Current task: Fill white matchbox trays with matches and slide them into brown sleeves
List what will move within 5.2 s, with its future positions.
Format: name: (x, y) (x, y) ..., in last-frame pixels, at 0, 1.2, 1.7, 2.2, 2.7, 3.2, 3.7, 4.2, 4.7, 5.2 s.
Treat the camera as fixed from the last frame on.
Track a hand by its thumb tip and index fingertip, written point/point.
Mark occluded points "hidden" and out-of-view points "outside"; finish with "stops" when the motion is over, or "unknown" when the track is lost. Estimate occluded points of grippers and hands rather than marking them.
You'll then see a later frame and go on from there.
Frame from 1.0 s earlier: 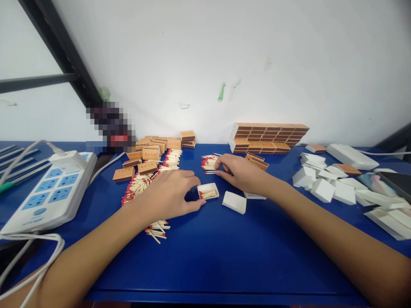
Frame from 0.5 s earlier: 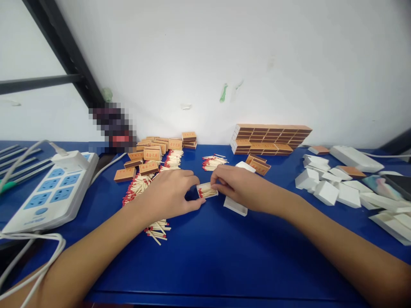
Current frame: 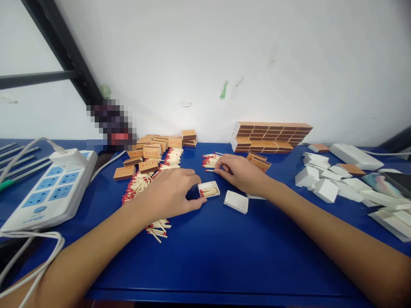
red-tipped match: hidden hidden hidden hidden hidden hidden hidden hidden (210, 165) (207, 176)
right hand: (218, 170)/(220, 173) (215, 169)/(209, 168) (215, 169)/(209, 167) (213, 170)/(211, 170) (213, 169)/(215, 172) (217, 169)/(217, 173) (215, 174)/(216, 176) (216, 167)/(216, 168) (216, 167)/(216, 169) (216, 174)/(218, 179)

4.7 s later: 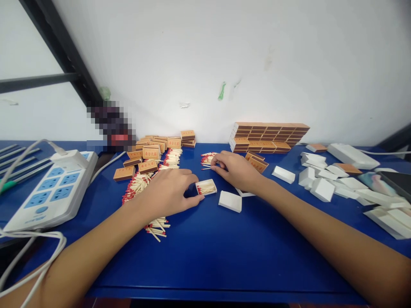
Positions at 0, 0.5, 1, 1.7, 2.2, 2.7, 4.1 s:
red-tipped match: (209, 165) (205, 176) hidden hidden hidden hidden hidden
right hand: (215, 167)/(214, 169) (214, 174)/(216, 179) (216, 167)/(211, 166) (216, 166)/(212, 166) (214, 168)/(214, 170) (210, 179)/(211, 184) (219, 165)/(220, 167)

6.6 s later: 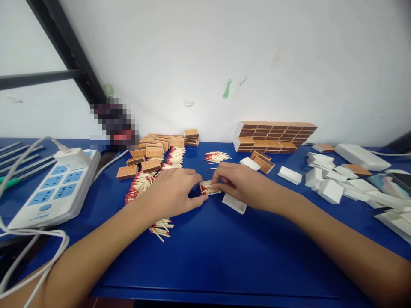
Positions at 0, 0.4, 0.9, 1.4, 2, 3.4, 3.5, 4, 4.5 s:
right hand: (214, 183)/(218, 186) (220, 168)/(223, 169) (220, 166)/(221, 169) (216, 177)/(216, 182) (219, 164)/(222, 167) (216, 172)/(218, 176) (217, 173)/(219, 177) (217, 171)/(218, 175) (218, 168)/(221, 171)

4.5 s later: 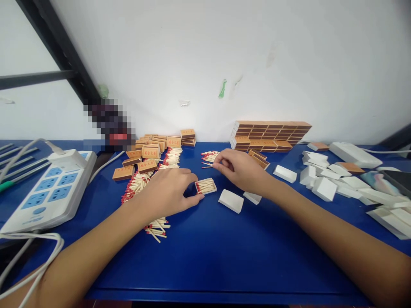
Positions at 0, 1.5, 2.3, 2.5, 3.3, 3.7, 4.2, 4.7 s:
right hand: (214, 167)/(217, 170) (216, 170)/(217, 174) (214, 166)/(217, 168) (215, 164)/(216, 165) (213, 180)/(213, 185) (214, 182)/(215, 185) (214, 183)/(215, 188) (215, 186)/(215, 189)

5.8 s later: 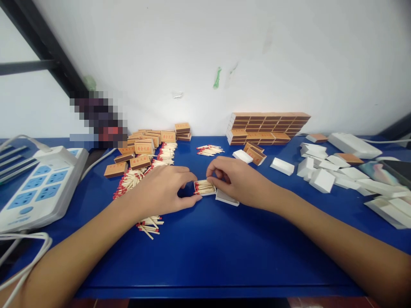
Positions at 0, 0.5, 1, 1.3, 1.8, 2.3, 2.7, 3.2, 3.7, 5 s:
right hand: (213, 178)/(211, 180) (208, 181)/(208, 183) (208, 181)/(206, 182) (207, 190)/(196, 196) (206, 189)/(203, 189) (209, 192)/(214, 193) (208, 183)/(209, 185) (209, 183)/(204, 186) (211, 189)/(197, 195) (205, 185)/(213, 188)

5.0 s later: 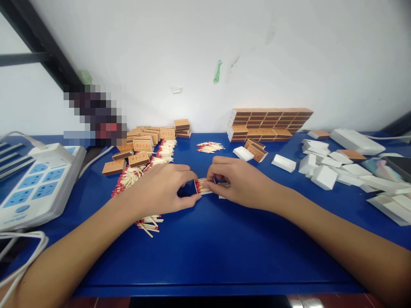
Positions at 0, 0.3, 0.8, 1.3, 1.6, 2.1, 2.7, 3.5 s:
white matchbox tray with matches: (205, 187) (205, 187) (206, 186) (206, 187) (202, 178) (202, 176) (197, 169) (200, 167)
brown matchbox sleeve: (255, 151) (255, 151) (255, 151) (255, 151) (255, 151) (258, 146) (220, 168) (214, 164)
left hand: (198, 194)/(191, 189) (197, 194)/(191, 189) (198, 194)/(195, 187) (199, 194)/(195, 186) (197, 185)/(192, 177) (196, 183)/(192, 176) (191, 177)/(187, 172) (201, 176)/(199, 166)
right hand: (205, 183)/(213, 186) (205, 183)/(214, 185) (210, 182)/(217, 182) (244, 144)/(253, 147) (264, 128)/(272, 134) (259, 150)/(271, 155) (219, 179)/(221, 169) (215, 178)/(212, 161)

